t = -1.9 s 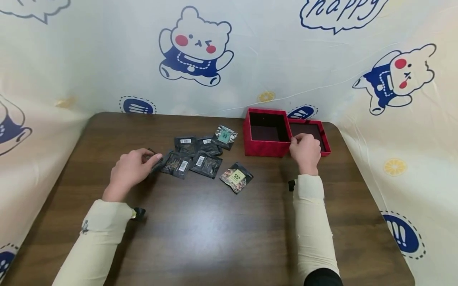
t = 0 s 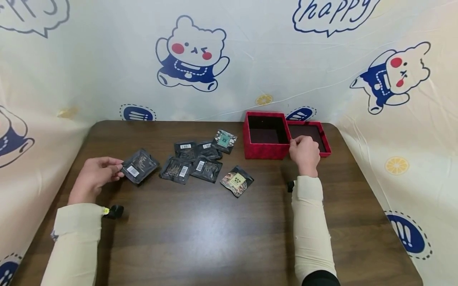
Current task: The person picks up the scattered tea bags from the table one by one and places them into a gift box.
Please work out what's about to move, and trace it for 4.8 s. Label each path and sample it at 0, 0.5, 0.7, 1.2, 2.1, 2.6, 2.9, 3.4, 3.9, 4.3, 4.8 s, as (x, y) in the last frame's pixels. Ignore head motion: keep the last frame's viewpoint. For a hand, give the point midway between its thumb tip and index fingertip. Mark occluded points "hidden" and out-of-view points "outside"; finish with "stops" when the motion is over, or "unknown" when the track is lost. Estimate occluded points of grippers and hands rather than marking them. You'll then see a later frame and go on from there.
black tea bag with barcode: (140, 166) (153, 155) (162, 151) (191, 148) (213, 139) (227, 135) (234, 132) (246, 129) (258, 126) (262, 125) (264, 130)
left hand: (114, 165) (127, 153) (138, 150) (168, 146) (191, 138) (205, 135) (212, 131) (224, 129) (236, 126) (241, 124) (246, 124)

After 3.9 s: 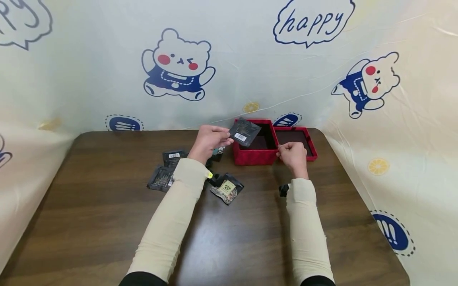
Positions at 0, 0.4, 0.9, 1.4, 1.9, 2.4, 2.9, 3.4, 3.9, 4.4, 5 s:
black tea bag with barcode: (245, 132) (249, 131) (251, 136) (252, 136) (251, 137) (249, 140) (248, 143) (245, 143) (246, 146) stops
left hand: (223, 132) (229, 131) (233, 131) (238, 130) (238, 131) (241, 133) (241, 134) (239, 133) (232, 132) (221, 134) (204, 138)

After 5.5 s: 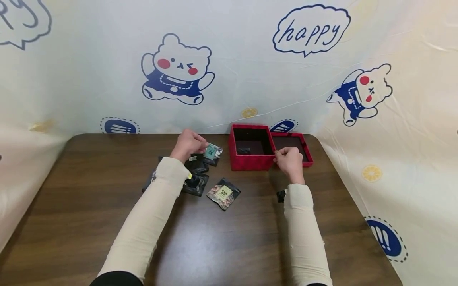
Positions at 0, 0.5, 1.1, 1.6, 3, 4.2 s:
tea bag with teal label: (211, 153) (211, 153) (212, 153) (213, 152) (214, 144) (226, 131)
left hand: (200, 145) (195, 151) (193, 156) (192, 157) (193, 144) (205, 133)

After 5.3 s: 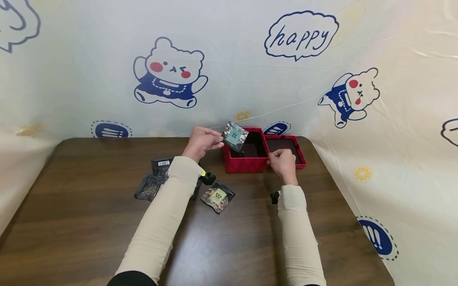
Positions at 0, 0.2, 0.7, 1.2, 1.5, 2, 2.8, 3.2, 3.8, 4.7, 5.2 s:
tea bag with teal label: (235, 136) (236, 136) (240, 138) (243, 141) (243, 143) (239, 147) (238, 154) stops
left hand: (216, 137) (217, 137) (222, 138) (227, 141) (228, 142) (230, 145) (230, 144) (222, 143) (213, 148) (213, 172) (212, 182)

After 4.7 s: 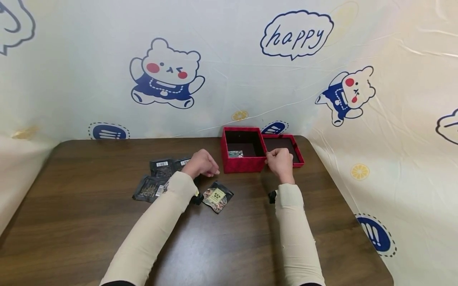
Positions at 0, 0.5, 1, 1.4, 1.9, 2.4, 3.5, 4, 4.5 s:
tea bag with yellow label: (217, 197) (217, 197) (218, 197) (218, 196) (221, 194) (227, 185) (236, 157) (237, 149) (238, 142)
left hand: (211, 172) (210, 182) (209, 183) (209, 181) (210, 179) (214, 171) (217, 148) (216, 142) (216, 136)

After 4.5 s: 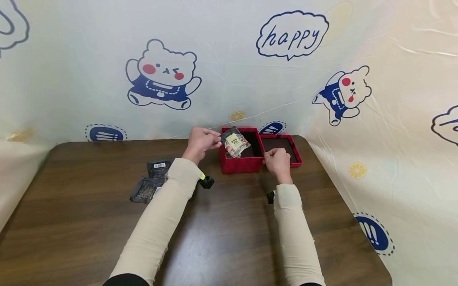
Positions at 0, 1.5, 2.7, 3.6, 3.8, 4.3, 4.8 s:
tea bag with yellow label: (235, 142) (235, 146) (234, 151) stops
left hand: (214, 137) (218, 139) (222, 142) (219, 139) (216, 141) (206, 145) (198, 146)

